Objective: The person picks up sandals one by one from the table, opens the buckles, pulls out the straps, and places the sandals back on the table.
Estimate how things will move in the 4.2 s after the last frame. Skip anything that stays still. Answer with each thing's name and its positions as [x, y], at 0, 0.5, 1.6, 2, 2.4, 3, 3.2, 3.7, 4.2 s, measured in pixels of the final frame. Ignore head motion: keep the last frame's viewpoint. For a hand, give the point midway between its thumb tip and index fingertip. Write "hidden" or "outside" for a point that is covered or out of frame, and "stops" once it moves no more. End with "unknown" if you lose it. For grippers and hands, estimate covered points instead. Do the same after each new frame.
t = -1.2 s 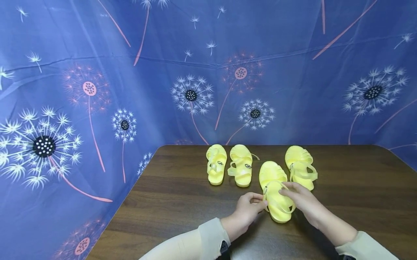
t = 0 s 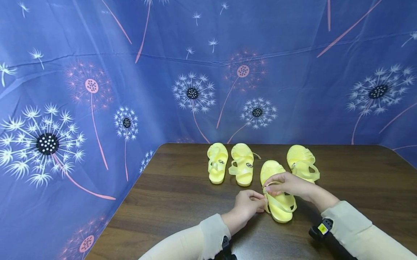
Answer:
left hand: [272, 203] [272, 202] [272, 202] [273, 202] [271, 201] [269, 196] [268, 196] [267, 189] [268, 185]

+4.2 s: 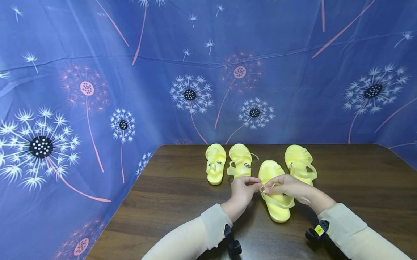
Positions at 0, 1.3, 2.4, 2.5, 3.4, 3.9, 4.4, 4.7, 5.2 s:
left hand: [267, 185] [266, 185] [272, 190] stops

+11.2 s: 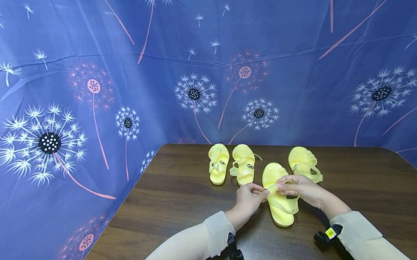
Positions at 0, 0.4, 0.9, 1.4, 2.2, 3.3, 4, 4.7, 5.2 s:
left hand: [272, 194] [272, 194] [273, 195] [273, 195] [273, 196] [278, 205] [281, 206] [280, 203] [280, 200]
right hand: [284, 187] [287, 188] [291, 189] [296, 185] [298, 194] [298, 205] [296, 207] [294, 204] [292, 202]

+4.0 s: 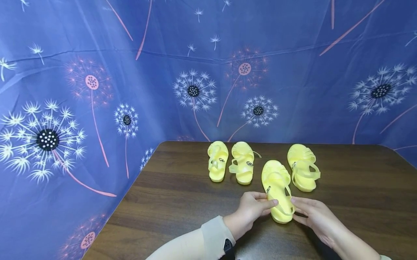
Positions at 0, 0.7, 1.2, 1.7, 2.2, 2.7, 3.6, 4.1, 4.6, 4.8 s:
yellow sandal: [278, 191] [277, 189] [276, 187] [276, 185] [276, 183] [275, 182] [276, 181] [275, 180] stops
left hand: [280, 201] [279, 198] [279, 196] [278, 194] [279, 193] [277, 192] [277, 191] [277, 188] stops
right hand: [295, 202] [292, 200] [291, 197] [290, 195] [291, 194] [291, 193] [289, 191] [290, 189] stops

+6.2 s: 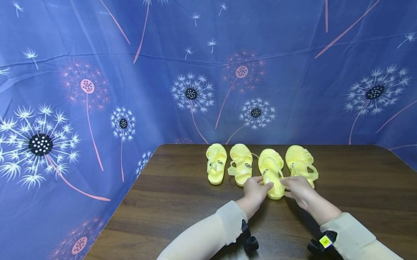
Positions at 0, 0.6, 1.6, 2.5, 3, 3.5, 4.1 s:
yellow sandal: [272, 174] [272, 171] [270, 167] [270, 166] [270, 165] [269, 163] [269, 159]
left hand: [274, 183] [275, 180] [274, 175] [274, 173] [272, 170] [276, 164] [289, 166]
right hand: [287, 181] [287, 177] [287, 172] [287, 171] unknown

